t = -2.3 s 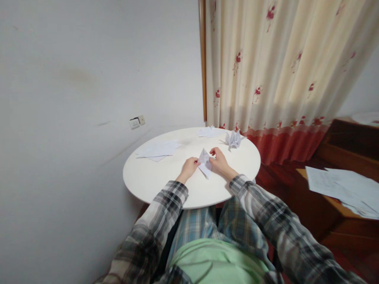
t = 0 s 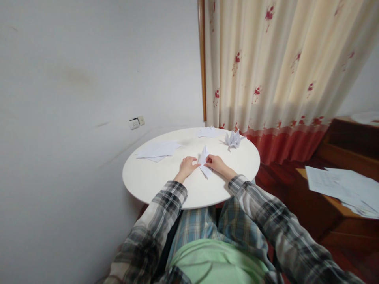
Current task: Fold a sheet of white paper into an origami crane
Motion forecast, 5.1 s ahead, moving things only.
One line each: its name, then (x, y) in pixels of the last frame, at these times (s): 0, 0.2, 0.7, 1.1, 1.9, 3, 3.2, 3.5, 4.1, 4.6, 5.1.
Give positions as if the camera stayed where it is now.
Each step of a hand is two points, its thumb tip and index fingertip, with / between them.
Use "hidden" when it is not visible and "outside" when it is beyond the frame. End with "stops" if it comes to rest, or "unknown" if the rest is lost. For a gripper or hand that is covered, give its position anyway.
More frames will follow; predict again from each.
left hand: (199, 164)/(196, 161) (201, 166)/(198, 161) (205, 172)/(200, 160) (206, 176)/(201, 159) (202, 164)/(201, 161) (200, 165)/(200, 166) (201, 166)/(200, 166) (203, 165)/(202, 165) (204, 164)/(205, 163) (205, 160)/(206, 159) (206, 158)/(207, 158)
right hand: (205, 166)/(206, 162) (205, 165)/(206, 163) (205, 166)/(206, 162) (205, 166)/(206, 163) (206, 165)/(206, 164) (206, 164)/(207, 151) (206, 166)/(205, 154) (206, 165)/(207, 159) (205, 165)/(206, 162) (206, 165)/(205, 161) (205, 165)/(204, 160)

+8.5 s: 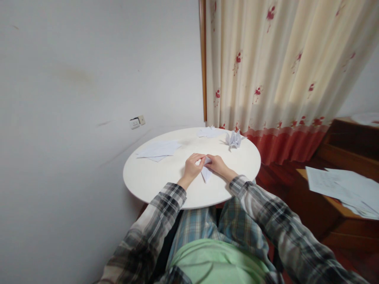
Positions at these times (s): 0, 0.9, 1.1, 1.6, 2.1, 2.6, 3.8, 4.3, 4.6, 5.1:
left hand: (204, 159)/(207, 158) (204, 159)/(207, 158) (204, 159)/(207, 158) (204, 158)/(206, 159) (203, 158)/(206, 157) (203, 158)/(205, 157) (200, 164)/(202, 156) (201, 166)/(206, 164) (202, 167)/(208, 167) (201, 164)/(203, 164)
right hand: (205, 165)/(204, 161) (205, 165)/(204, 161) (206, 165)/(204, 160) (205, 165)/(204, 161) (206, 165)/(204, 159) (206, 165)/(204, 160) (208, 163)/(206, 154) (209, 162)/(208, 155) (209, 161)/(207, 159) (212, 160)/(210, 160)

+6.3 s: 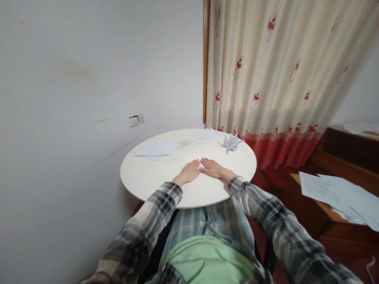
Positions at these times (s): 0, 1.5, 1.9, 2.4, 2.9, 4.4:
left hand: (200, 168)/(200, 161) (200, 171)/(202, 170) stops
right hand: (199, 169)/(200, 161) (205, 171)/(205, 172) (206, 168)/(205, 169) stops

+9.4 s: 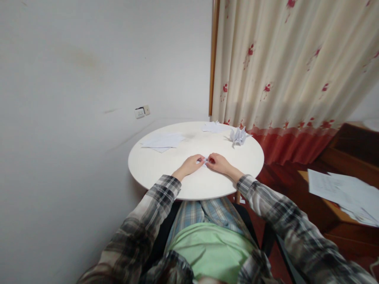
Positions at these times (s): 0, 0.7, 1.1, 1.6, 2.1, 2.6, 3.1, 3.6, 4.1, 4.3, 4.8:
right hand: (207, 163)/(209, 162) (209, 164)/(208, 164) (208, 163)/(210, 164) (208, 163)/(212, 163) (207, 162)/(213, 163) (209, 161)/(214, 162) (209, 162)/(215, 161) (208, 162)/(214, 160) (208, 162)/(214, 160) (209, 162)/(214, 160) (216, 159)/(214, 157)

